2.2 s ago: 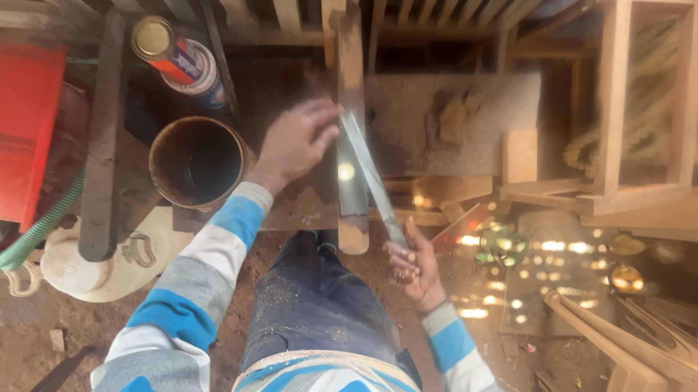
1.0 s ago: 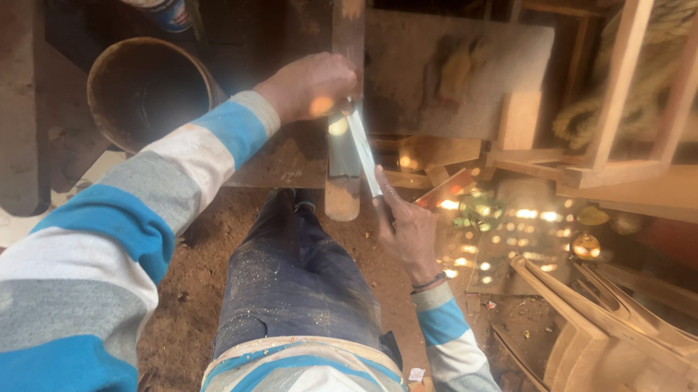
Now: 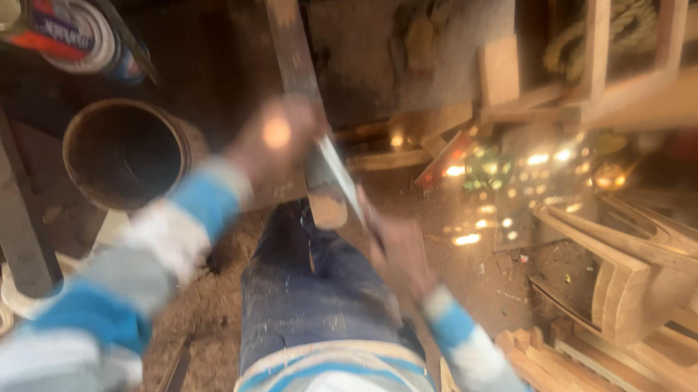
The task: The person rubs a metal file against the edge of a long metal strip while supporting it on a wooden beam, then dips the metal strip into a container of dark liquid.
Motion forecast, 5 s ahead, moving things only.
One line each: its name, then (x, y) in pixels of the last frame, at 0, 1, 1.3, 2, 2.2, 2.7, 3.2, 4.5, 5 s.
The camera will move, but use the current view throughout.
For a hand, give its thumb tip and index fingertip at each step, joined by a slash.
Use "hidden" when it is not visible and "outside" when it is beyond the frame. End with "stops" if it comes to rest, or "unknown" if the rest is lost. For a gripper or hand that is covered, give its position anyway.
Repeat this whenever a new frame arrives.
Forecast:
long flat metal strip: (344, 182) (311, 89) (351, 189) (375, 233) (314, 115) (358, 224) (359, 242) (358, 218) (427, 170)
left hand: (314, 136)/(316, 146) (277, 40)/(294, 47) (308, 140)/(318, 142) (349, 188)/(357, 182) (273, 63)/(291, 65) (329, 177)/(341, 171) (333, 194)/(342, 190) (333, 177)/(342, 172) (380, 189)/(385, 177)
right hand: (375, 235)/(362, 197) (347, 144)/(329, 99) (389, 254)/(377, 205) (401, 271)/(394, 231) (349, 171)/(338, 125) (383, 280)/(371, 230) (391, 290)/(376, 246) (384, 274)/(375, 235) (463, 183)/(485, 126)

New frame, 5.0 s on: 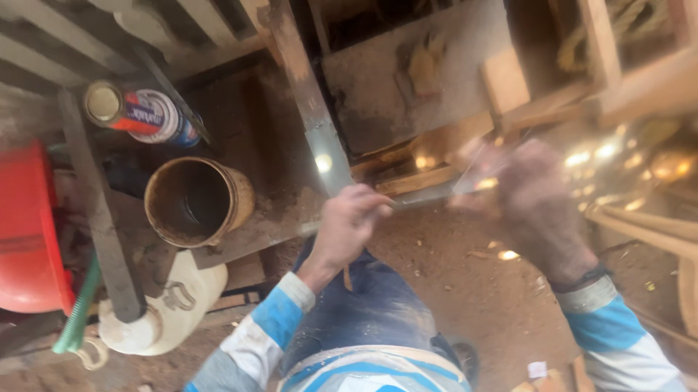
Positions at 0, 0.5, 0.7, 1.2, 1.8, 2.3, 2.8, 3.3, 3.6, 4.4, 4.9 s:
long flat metal strip: (425, 197) (352, 187) (355, 185) (352, 183) (357, 194) (320, 143) (351, 211) (381, 244) (293, 107) (345, 187) (281, 103)
left hand: (386, 214)/(391, 204) (370, 205)/(367, 202) (344, 205)/(333, 224) (314, 170)/(327, 163) (320, 159)/(325, 158) (276, 115)/(291, 113) (316, 176)/(323, 173) (334, 209)/(342, 204) (234, 82)/(252, 79) (299, 162)/(305, 159) (231, 73)/(242, 59)
right hand: (459, 208)/(471, 159) (384, 240)/(388, 204) (389, 237)/(387, 205) (389, 235)/(383, 209) (390, 239)/(384, 219) (354, 184)/(350, 171) (389, 258)/(383, 234) (412, 279)/(402, 259) (334, 145)/(329, 131) (382, 226)/(373, 200) (330, 135)/(322, 124)

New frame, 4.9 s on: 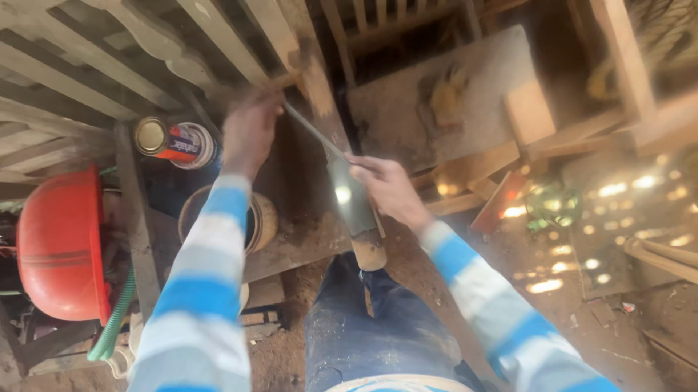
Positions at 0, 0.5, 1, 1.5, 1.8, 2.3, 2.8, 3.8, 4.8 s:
long flat metal strip: (315, 132) (388, 204) (389, 203) (356, 166) (426, 251) (396, 198) (366, 141) (398, 241) (414, 244)
left hand: (271, 105)/(282, 92) (385, 194)/(342, 145) (389, 200)/(344, 145) (363, 174)/(318, 123) (424, 245)/(373, 187) (411, 209)/(358, 156) (368, 140)/(324, 96) (399, 223)/(367, 176) (443, 254)/(456, 258)
right hand: (361, 162)/(352, 151) (428, 233)/(407, 236) (418, 245)/(410, 224) (405, 217)/(390, 195) (462, 288)/(446, 259) (448, 254)/(433, 224) (403, 182)/(393, 163) (435, 292)/(423, 259) (461, 294)/(477, 233)

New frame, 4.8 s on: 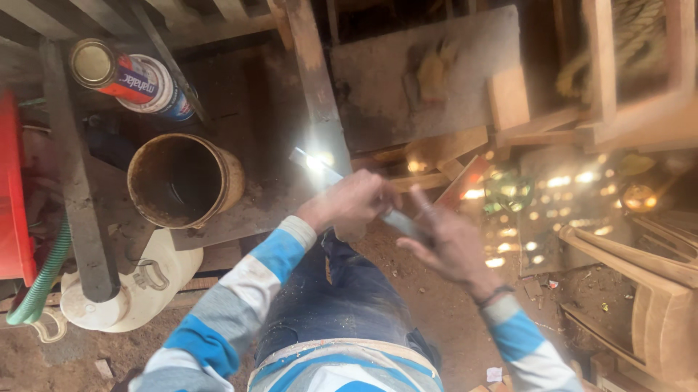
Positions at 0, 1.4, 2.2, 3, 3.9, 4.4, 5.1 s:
long flat metal strip: (358, 196) (323, 140) (354, 198) (330, 132) (360, 235) (375, 237) (339, 143)
left hand: (386, 205)/(398, 208) (331, 136)/(273, 83) (362, 208)/(306, 150) (341, 139)/(282, 79) (371, 232)/(324, 178) (378, 234)/(333, 170) (345, 146)/(305, 94)
right hand: (402, 244)/(419, 184) (365, 183)/(363, 182) (388, 250)/(382, 232) (368, 178)/(360, 163) (388, 278)/(378, 257) (397, 274)/(393, 255) (371, 187)/(367, 171)

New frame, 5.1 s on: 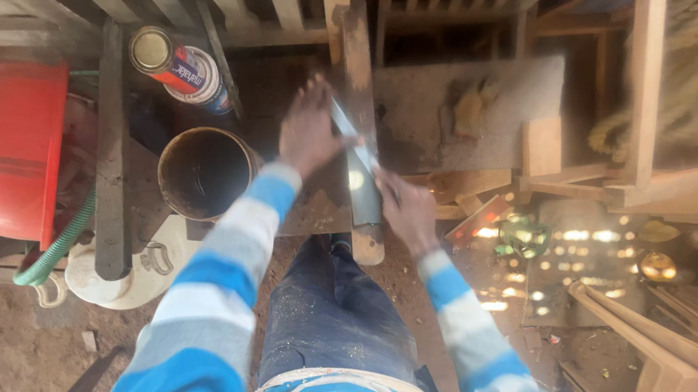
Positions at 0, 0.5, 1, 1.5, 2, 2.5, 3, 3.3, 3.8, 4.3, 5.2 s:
long flat metal strip: (356, 142) (356, 165) (364, 123) (393, 214) (385, 199) (389, 221) (373, 122) (385, 224) (319, 108) (247, 141) (72, 182)
left hand: (362, 145)/(324, 88) (362, 169)/(321, 109) (365, 127)/(358, 111) (404, 228)/(416, 236) (387, 193)/(368, 141) (403, 233)/(370, 164) (381, 135)/(350, 58) (389, 227)/(360, 159) (270, 38)/(293, 58) (172, 79)/(191, 72) (64, 178)/(49, 164)
right hand: (384, 189)/(381, 172) (385, 214)/(379, 209) (370, 189)/(391, 156) (419, 248)/(424, 224) (410, 243)/(408, 221) (415, 278)/(408, 254) (403, 185)/(397, 160) (411, 274)/(402, 251) (381, 159)/(357, 142) (337, 219)/(313, 175) (219, 153)/(221, 156)

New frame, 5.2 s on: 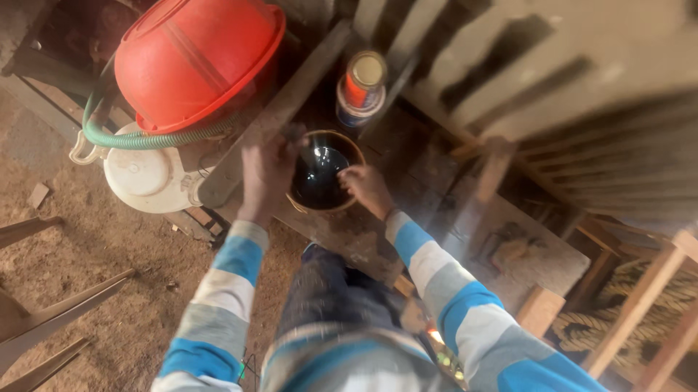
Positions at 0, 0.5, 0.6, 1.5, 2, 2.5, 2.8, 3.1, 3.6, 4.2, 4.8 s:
long flat metal strip: (302, 143) (298, 132) (302, 136) (307, 153) (315, 144) (321, 144) (318, 140) (311, 137) (320, 142) (319, 151) (330, 138)
left hand: (299, 137)/(302, 124) (300, 137)/(298, 135) (298, 138)/(298, 131) (315, 152)/(312, 152) (322, 166)/(316, 162) (333, 165)/(315, 134) (326, 150)/(319, 122) (310, 141)/(307, 131) (319, 147)/(313, 140) (321, 155)/(317, 148) (337, 156)/(328, 146)
right hand: (342, 173)/(337, 175) (331, 159)/(326, 163) (333, 149)/(328, 153) (314, 148)/(308, 142) (313, 122)/(309, 111) (323, 123)/(327, 115) (316, 133)/(325, 128) (343, 152)/(341, 160) (347, 141)/(343, 151) (325, 151)/(318, 144) (337, 129)/(336, 117)

